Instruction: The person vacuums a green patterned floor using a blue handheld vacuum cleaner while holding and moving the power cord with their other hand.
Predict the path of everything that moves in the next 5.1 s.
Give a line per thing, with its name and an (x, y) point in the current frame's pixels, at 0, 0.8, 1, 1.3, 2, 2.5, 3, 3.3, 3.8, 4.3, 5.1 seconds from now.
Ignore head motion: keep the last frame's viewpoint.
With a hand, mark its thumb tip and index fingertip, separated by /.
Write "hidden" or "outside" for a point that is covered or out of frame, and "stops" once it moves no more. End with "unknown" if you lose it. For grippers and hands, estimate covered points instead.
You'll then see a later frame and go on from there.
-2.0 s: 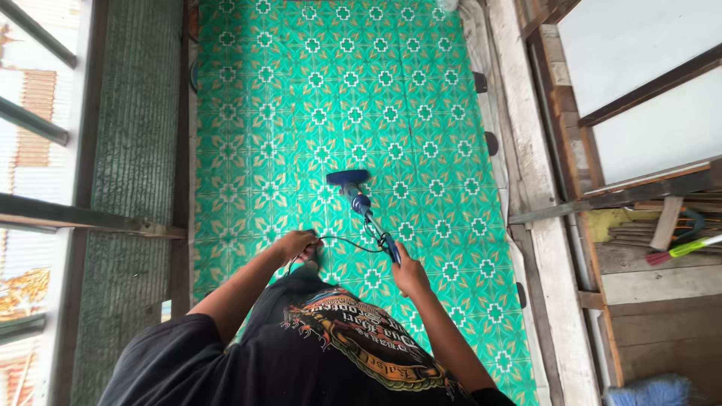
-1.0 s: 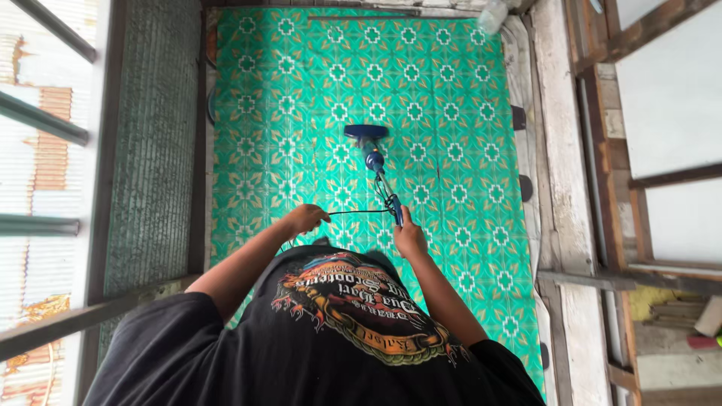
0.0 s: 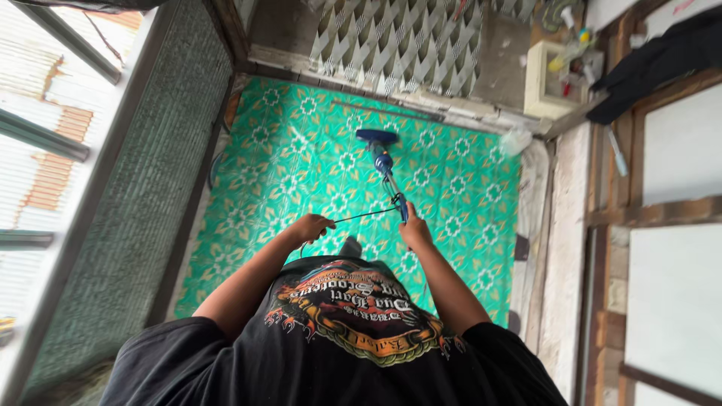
blue stick vacuum cleaner: (384, 164) (373, 181) (369, 187) (356, 210) (346, 285) (360, 255) (370, 204) (380, 175) (390, 158) (391, 166) (370, 195)
black power cord: (363, 215) (358, 232) (349, 242) (333, 263) (338, 321) (345, 297) (361, 253) (364, 225) (373, 209) (371, 206) (355, 248)
left hand: (331, 221)/(334, 228) (326, 228)/(327, 237) (319, 236)/(320, 246) (303, 254)/(305, 262) (316, 301)/(316, 312) (316, 287)/(320, 294) (333, 253)/(341, 256) (336, 230)/(339, 234) (342, 217)/(343, 224) (339, 207)/(341, 213) (326, 248)/(328, 253)
right hand: (404, 224)/(412, 200) (398, 258)/(407, 230) (389, 271)/(398, 243) (375, 297)/(384, 268) (366, 375)/(378, 339) (375, 343)/(387, 312) (397, 274)/(404, 247) (402, 237)/(410, 213) (404, 212)/(415, 189) (404, 209)/(415, 186) (394, 268)/(401, 240)

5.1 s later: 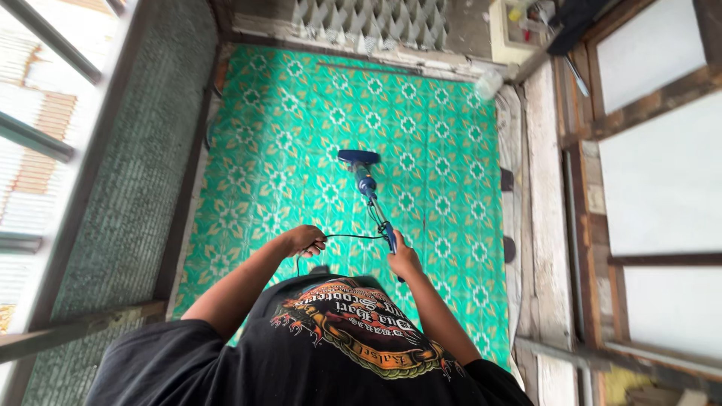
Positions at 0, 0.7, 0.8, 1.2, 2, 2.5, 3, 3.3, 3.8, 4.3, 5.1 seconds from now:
blue stick vacuum cleaner: (365, 184) (346, 253) (340, 266) (342, 269) (362, 208) (381, 158) (381, 151) (375, 157) (373, 163) (359, 189) (335, 236)
black power cord: (353, 236) (336, 306) (331, 313) (331, 313) (349, 253) (365, 207) (370, 199) (368, 201) (367, 211) (350, 237) (339, 279)
left hand: (325, 236)/(326, 241) (316, 296)/(316, 304) (315, 299)/(313, 307) (323, 291)/(321, 305) (331, 245)/(330, 256) (344, 207)/(346, 215) (347, 200)/(349, 209) (345, 201)/(347, 209) (343, 209)/(345, 218) (331, 229)/(332, 237) (324, 275)/(327, 281)
right hand: (391, 254)/(397, 227) (366, 349)/(374, 315) (358, 361)/(367, 327) (348, 361)/(361, 328) (375, 280)/(385, 254) (392, 221)/(402, 198) (396, 211)/(404, 188) (397, 213)/(404, 190) (395, 227)/(403, 202) (383, 258)/(391, 232) (359, 316)/(367, 285)

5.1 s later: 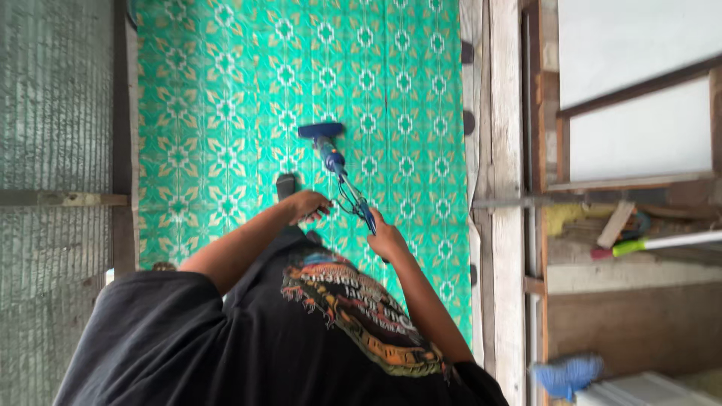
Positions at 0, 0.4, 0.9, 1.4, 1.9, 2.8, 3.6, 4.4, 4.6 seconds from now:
blue stick vacuum cleaner: (334, 162) (335, 161) (325, 113) (312, 74) (309, 53) (315, 130) (316, 56) (318, 28) (312, 32)
black power cord: (343, 208) (341, 201) (338, 169) (334, 142) (323, 113) (332, 171) (331, 136) (332, 37) (330, 173)
left hand: (326, 205)/(330, 211) (327, 195)/(328, 200) (338, 178)/(338, 188) (341, 148)/(343, 159) (344, 123)/(340, 138) (373, 199)/(368, 212) (352, 103)/(352, 111) (346, 47)/(350, 63) (338, 51)/(343, 65)
right hand: (371, 240)/(375, 209) (366, 227)/(369, 199) (359, 189)/(364, 159) (358, 159)/(359, 126) (341, 145)/(347, 144) (367, 218)/(375, 226) (355, 119)/(363, 124) (299, 155)/(305, 169) (302, 146)/(307, 157)

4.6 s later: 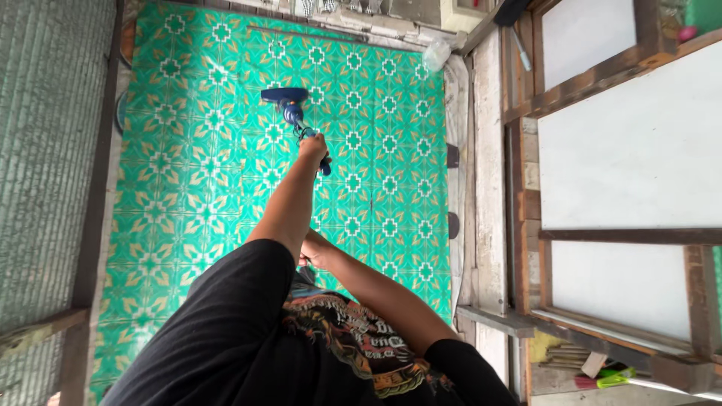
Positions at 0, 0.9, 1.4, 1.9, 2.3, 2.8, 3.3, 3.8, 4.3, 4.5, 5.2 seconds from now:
blue stick vacuum cleaner: (293, 114) (285, 111) (287, 137) (307, 191) (333, 216) (357, 272) (368, 297) (371, 306) (373, 243) (376, 224) (392, 184)
black power cord: (306, 266) (351, 220) (299, 174) (319, 221) (350, 259) (353, 318) (364, 357) (364, 366) (365, 298) (363, 277) (378, 238)
left hand: (320, 132)/(324, 144) (290, 159)/(290, 174) (317, 180)/(318, 192) (352, 245)/(346, 257) (347, 268)/(347, 275) (337, 322)/(336, 325) (348, 345)/(341, 362) (354, 357)/(352, 367) (351, 302)/(349, 304) (345, 282)/(343, 286) (355, 249)/(353, 249)
right hand: (278, 238)/(283, 250) (358, 201)/(352, 201) (338, 218)/(341, 210) (339, 265)/(343, 255) (374, 284)/(377, 286) (388, 353)/(390, 356) (386, 399)/(389, 403) (375, 401)/outside (384, 312)/(386, 317) (387, 288)/(389, 295) (405, 243)/(407, 249)

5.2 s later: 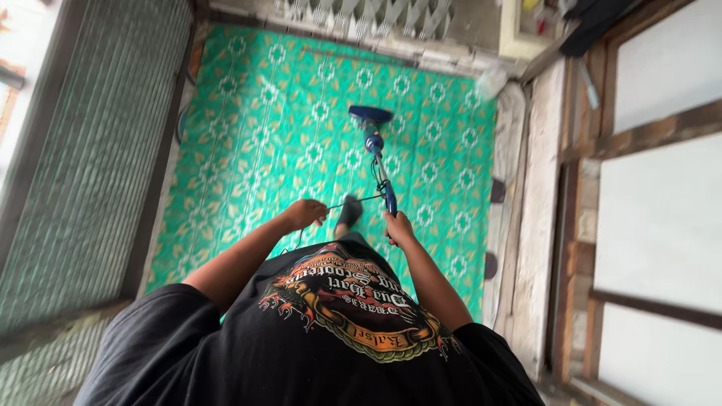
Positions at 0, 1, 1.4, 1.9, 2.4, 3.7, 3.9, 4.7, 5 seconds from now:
blue stick vacuum cleaner: (375, 143) (362, 189) (350, 227) (348, 266) (346, 268) (387, 175) (388, 150) (388, 188) (384, 205)
black power cord: (354, 201) (354, 249) (338, 285) (323, 336) (318, 307) (365, 231) (370, 208) (376, 237) (370, 261)
left hand: (326, 209)/(327, 211) (318, 249)/(318, 250) (302, 279)/(308, 277) (290, 326)/(291, 327) (292, 307)/(291, 311) (330, 238)/(332, 239) (337, 222)/(340, 222) (343, 237)/(343, 240) (336, 255)/(337, 259)
right hand: (385, 209)/(389, 218) (402, 268)/(412, 277) (378, 319)/(387, 326) (361, 380)/(369, 392) (328, 361)/(328, 370) (402, 241)/(406, 254) (406, 210)/(415, 220) (422, 262)/(435, 235) (417, 296)/(431, 268)

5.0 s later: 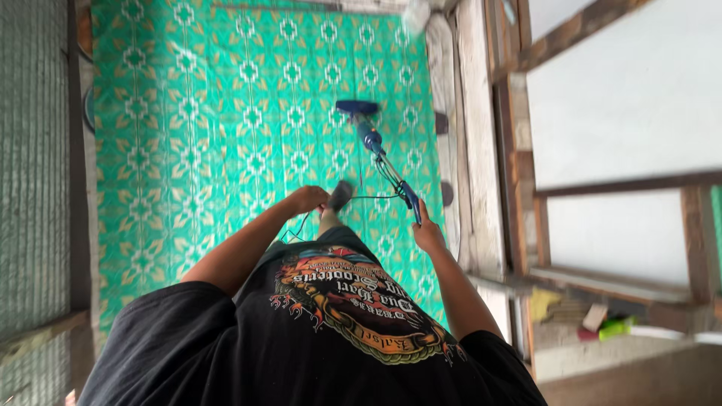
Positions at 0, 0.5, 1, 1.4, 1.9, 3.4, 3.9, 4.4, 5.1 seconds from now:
blue stick vacuum cleaner: (372, 141) (357, 186) (350, 208) (346, 234) (340, 200) (353, 94) (355, 95) (349, 115) (327, 188)
black power cord: (364, 197) (342, 240) (343, 275) (349, 294) (341, 260) (331, 138) (338, 141) (327, 170) (324, 252)
left hand: (329, 195)/(330, 201) (313, 233)/(308, 242) (318, 262)/(316, 267) (325, 276)/(318, 280) (318, 247)/(315, 256) (291, 140)/(297, 145) (304, 136)/(310, 142) (300, 171)/(300, 179) (303, 248)/(308, 252)
right hand: (413, 225)/(424, 197) (389, 274)/(404, 245) (387, 317)/(400, 287) (396, 354)/(408, 323) (389, 304)/(398, 273) (372, 142)/(376, 119) (369, 151)/(374, 125) (364, 190)/(371, 162) (353, 283)/(355, 249)

